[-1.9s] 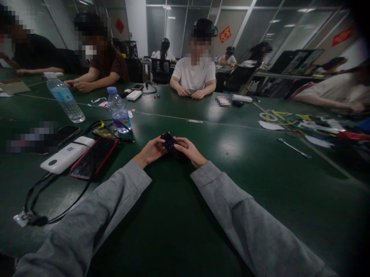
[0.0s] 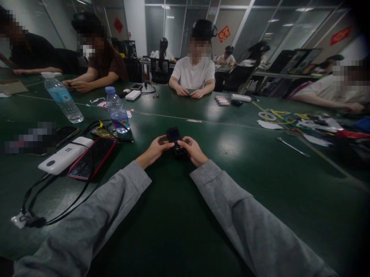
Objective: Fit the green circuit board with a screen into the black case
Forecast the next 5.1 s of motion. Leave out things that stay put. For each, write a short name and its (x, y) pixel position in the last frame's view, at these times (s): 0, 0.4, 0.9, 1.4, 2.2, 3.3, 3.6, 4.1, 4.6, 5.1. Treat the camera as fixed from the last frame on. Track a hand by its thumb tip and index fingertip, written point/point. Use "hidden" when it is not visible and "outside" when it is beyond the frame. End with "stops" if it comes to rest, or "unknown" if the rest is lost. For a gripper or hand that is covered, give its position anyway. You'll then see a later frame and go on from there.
black plastic case: (176, 143) (175, 143) (174, 143) (174, 143) (174, 143) (174, 145) (173, 145) (172, 144) (170, 142) (188, 134)
left hand: (173, 145)/(168, 135) (172, 143)/(167, 134) (171, 143)/(167, 135) (172, 142)/(168, 136) (173, 142)/(168, 136) (170, 137)/(169, 136) (163, 132)/(169, 138) (161, 133)/(166, 138) stops
right hand: (178, 141)/(183, 141) (177, 142)/(183, 141) (177, 143)/(183, 142) (176, 143)/(183, 142) (176, 143)/(182, 142) (176, 143)/(180, 141) (175, 143)/(176, 140) (175, 143)/(175, 141) (171, 150)/(174, 134) (186, 139)/(194, 129)

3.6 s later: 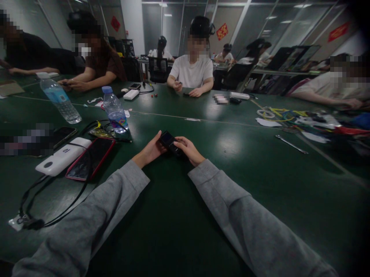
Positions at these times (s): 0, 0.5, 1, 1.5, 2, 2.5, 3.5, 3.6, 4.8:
black plastic case: (171, 144) (170, 143) (168, 141) (186, 133) (183, 137) (184, 137) (183, 137) (183, 137) (168, 141)
right hand: (173, 143)/(174, 139) (173, 142)/(173, 140) (169, 149)/(172, 134) (185, 138)/(192, 128) (182, 142)/(187, 133) (182, 141)/(187, 133) (182, 141)/(188, 132) (182, 142)/(188, 132) (168, 148)/(172, 135)

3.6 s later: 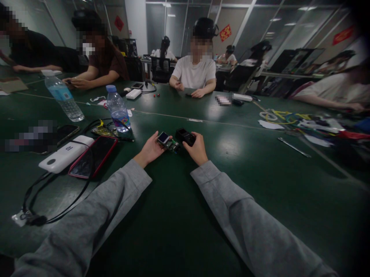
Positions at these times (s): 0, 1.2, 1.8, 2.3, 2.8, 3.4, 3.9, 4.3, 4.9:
black plastic case: (186, 137) (171, 141) (167, 153) (163, 176) (169, 176) (170, 174) (169, 174) (168, 174) (169, 177)
left hand: (159, 132)/(166, 133) (158, 130)/(164, 137) (159, 144)/(161, 145) (155, 172)/(159, 170) (161, 170)/(161, 167) (162, 168)/(159, 161) (158, 166)/(161, 164) stops
right hand: (184, 142)/(191, 133) (171, 148)/(175, 135) (172, 154)/(172, 150) (164, 184)/(169, 172) (169, 183)/(173, 168) (171, 182)/(176, 167) (169, 180)/(174, 167) (169, 181)/(174, 167) (170, 185)/(174, 169)

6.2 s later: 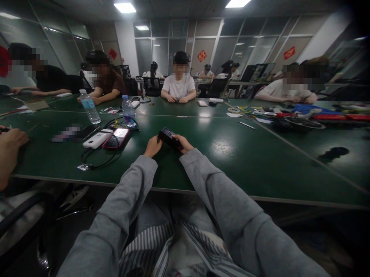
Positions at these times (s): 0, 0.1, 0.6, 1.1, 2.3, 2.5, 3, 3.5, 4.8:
black plastic case: (170, 138) (170, 139) (169, 142) (169, 142) (166, 139) (166, 138) (166, 137) (166, 138) (183, 134)
left hand: (163, 139)/(163, 140) (162, 139)/(163, 142) (161, 140)/(162, 141) (160, 142)/(163, 141) (159, 141)/(162, 142) (159, 139)/(160, 141) (160, 139)/(161, 138) (153, 132)/(162, 136) (153, 133)/(162, 135)
right hand: (172, 136)/(172, 137) (172, 136)/(172, 137) (170, 138)/(170, 138) (169, 138)/(169, 137) (165, 147)/(168, 135) (164, 146)/(168, 136) (164, 145)/(167, 135) (165, 145)/(168, 132) (183, 139)/(187, 131)

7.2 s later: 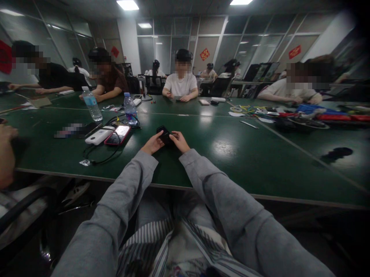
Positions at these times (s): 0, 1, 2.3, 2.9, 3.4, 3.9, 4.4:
black plastic case: (166, 137) (168, 136) (170, 129) stops
left hand: (163, 132)/(165, 134) (166, 132)/(167, 134) (168, 131)/(167, 126) (169, 128)/(166, 125) (163, 122)/(166, 124) stops
right hand: (169, 135)/(171, 132) (169, 136)/(172, 133) (172, 130)/(171, 125) (173, 124)/(173, 122) (174, 124)/(173, 124) (173, 125)/(171, 124) (173, 126)/(170, 125)

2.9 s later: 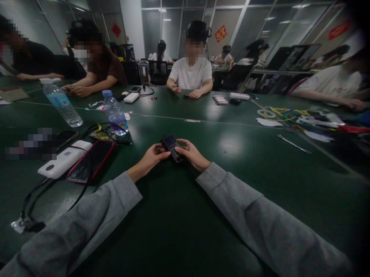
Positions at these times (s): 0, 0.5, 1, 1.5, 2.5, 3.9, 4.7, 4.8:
left hand: (169, 154)/(165, 146) (159, 142)/(165, 144) (156, 141)/(162, 146) (156, 141)/(164, 145) (155, 140)/(169, 144) (153, 140)/(167, 142) (158, 142)/(168, 147) (159, 142)/(168, 147)
right hand: (176, 148)/(177, 140) (177, 147)/(176, 143) (175, 149)/(173, 145) (175, 151)/(171, 147) (174, 152)/(170, 149) (173, 151)/(172, 147) (176, 152)/(176, 143) (177, 152)/(176, 143)

